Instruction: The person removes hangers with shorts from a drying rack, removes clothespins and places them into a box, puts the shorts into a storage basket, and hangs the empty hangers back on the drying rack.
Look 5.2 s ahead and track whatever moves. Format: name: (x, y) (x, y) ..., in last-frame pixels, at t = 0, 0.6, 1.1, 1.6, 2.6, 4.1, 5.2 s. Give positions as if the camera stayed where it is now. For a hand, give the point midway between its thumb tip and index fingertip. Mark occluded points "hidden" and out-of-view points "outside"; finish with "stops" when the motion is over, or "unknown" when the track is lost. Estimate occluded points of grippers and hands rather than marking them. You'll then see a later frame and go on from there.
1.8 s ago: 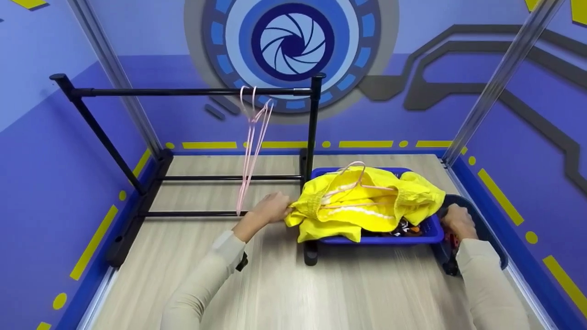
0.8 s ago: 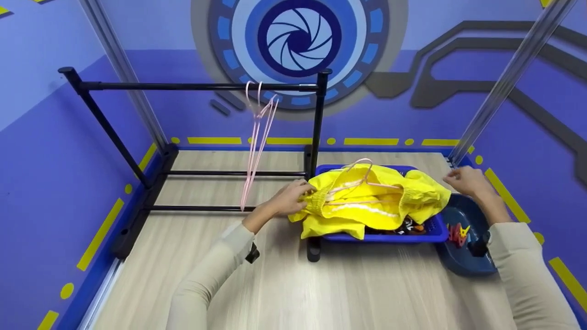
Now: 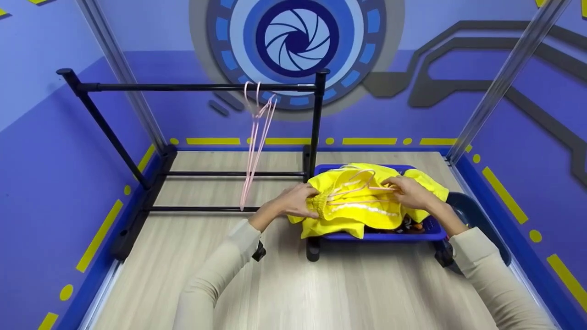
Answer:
yellow shorts: (362, 202) (364, 194) (365, 194) (364, 193) (357, 193) (356, 196) (357, 189)
pink wire hanger: (367, 188) (364, 171) (362, 165) (354, 164) (362, 164) (366, 165) (422, 153)
left hand: (323, 208) (315, 189) (315, 184) (318, 182) (325, 181) (327, 178) (303, 162)
right hand: (389, 192) (411, 173) (426, 171) (428, 174) (418, 173) (391, 164) (439, 154)

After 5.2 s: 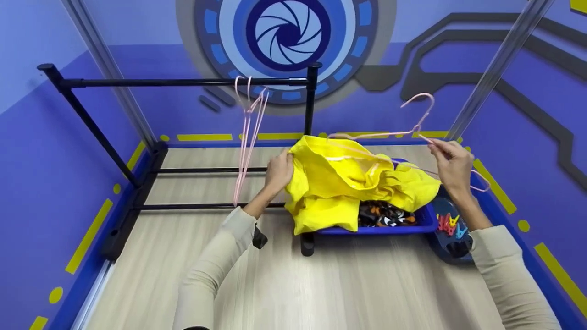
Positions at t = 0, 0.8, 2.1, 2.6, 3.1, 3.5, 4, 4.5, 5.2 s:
yellow shorts: (350, 183) (361, 184) (361, 177) stops
pink wire hanger: (415, 147) (418, 148) (397, 162) (363, 171) (327, 159) (320, 160) (287, 144) (264, 147) (244, 149)
left hand: (297, 157) (348, 181) (232, 102) (174, 90) (172, 94) (174, 94) stops
right hand: (431, 147) (435, 160) (407, 173) (373, 171) (326, 157) (322, 153) (290, 141) (267, 154) (248, 162)

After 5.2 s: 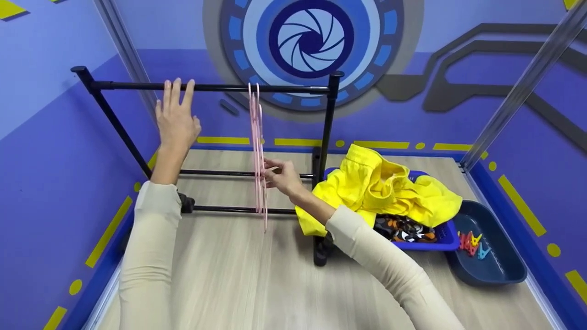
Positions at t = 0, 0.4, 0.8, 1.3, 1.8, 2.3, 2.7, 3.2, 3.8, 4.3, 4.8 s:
yellow shorts: (378, 190) (378, 190) (378, 190) (378, 190) (378, 190) (372, 194) (372, 193) (373, 194) (375, 185) (380, 171) (392, 144)
pink wire hanger: (262, 158) (274, 151) (280, 147) (271, 151) (277, 150) stops
right hand: (265, 169) (275, 153) (278, 145) (272, 155) (314, 166) (380, 177) (381, 201) (391, 199) (417, 171) (428, 146) (437, 113)

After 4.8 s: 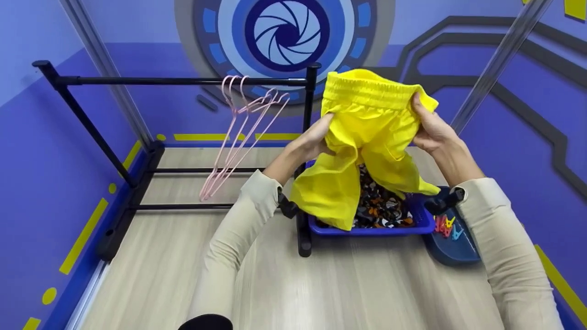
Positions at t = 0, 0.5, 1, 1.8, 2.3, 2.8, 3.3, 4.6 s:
yellow shorts: (369, 133) (375, 124) (366, 170) (364, 187) (362, 193) (366, 196) (360, 198) (359, 199)
left hand: (347, 122) (350, 106) (341, 146) (337, 188) (339, 197) (345, 200) (340, 189) (331, 174)
right hand: (410, 101) (416, 86) (404, 145) (393, 186) (388, 201) (380, 184) (377, 195) (379, 196)

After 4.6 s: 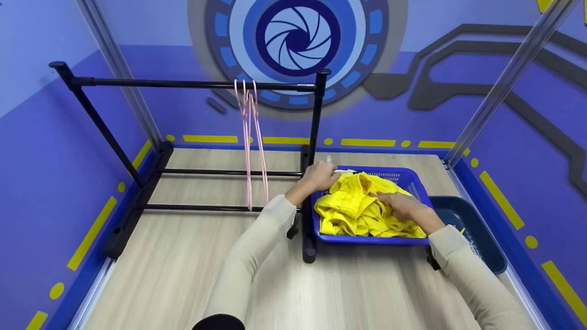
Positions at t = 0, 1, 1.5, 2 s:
left hand: (338, 180) (352, 198) (352, 214) unknown

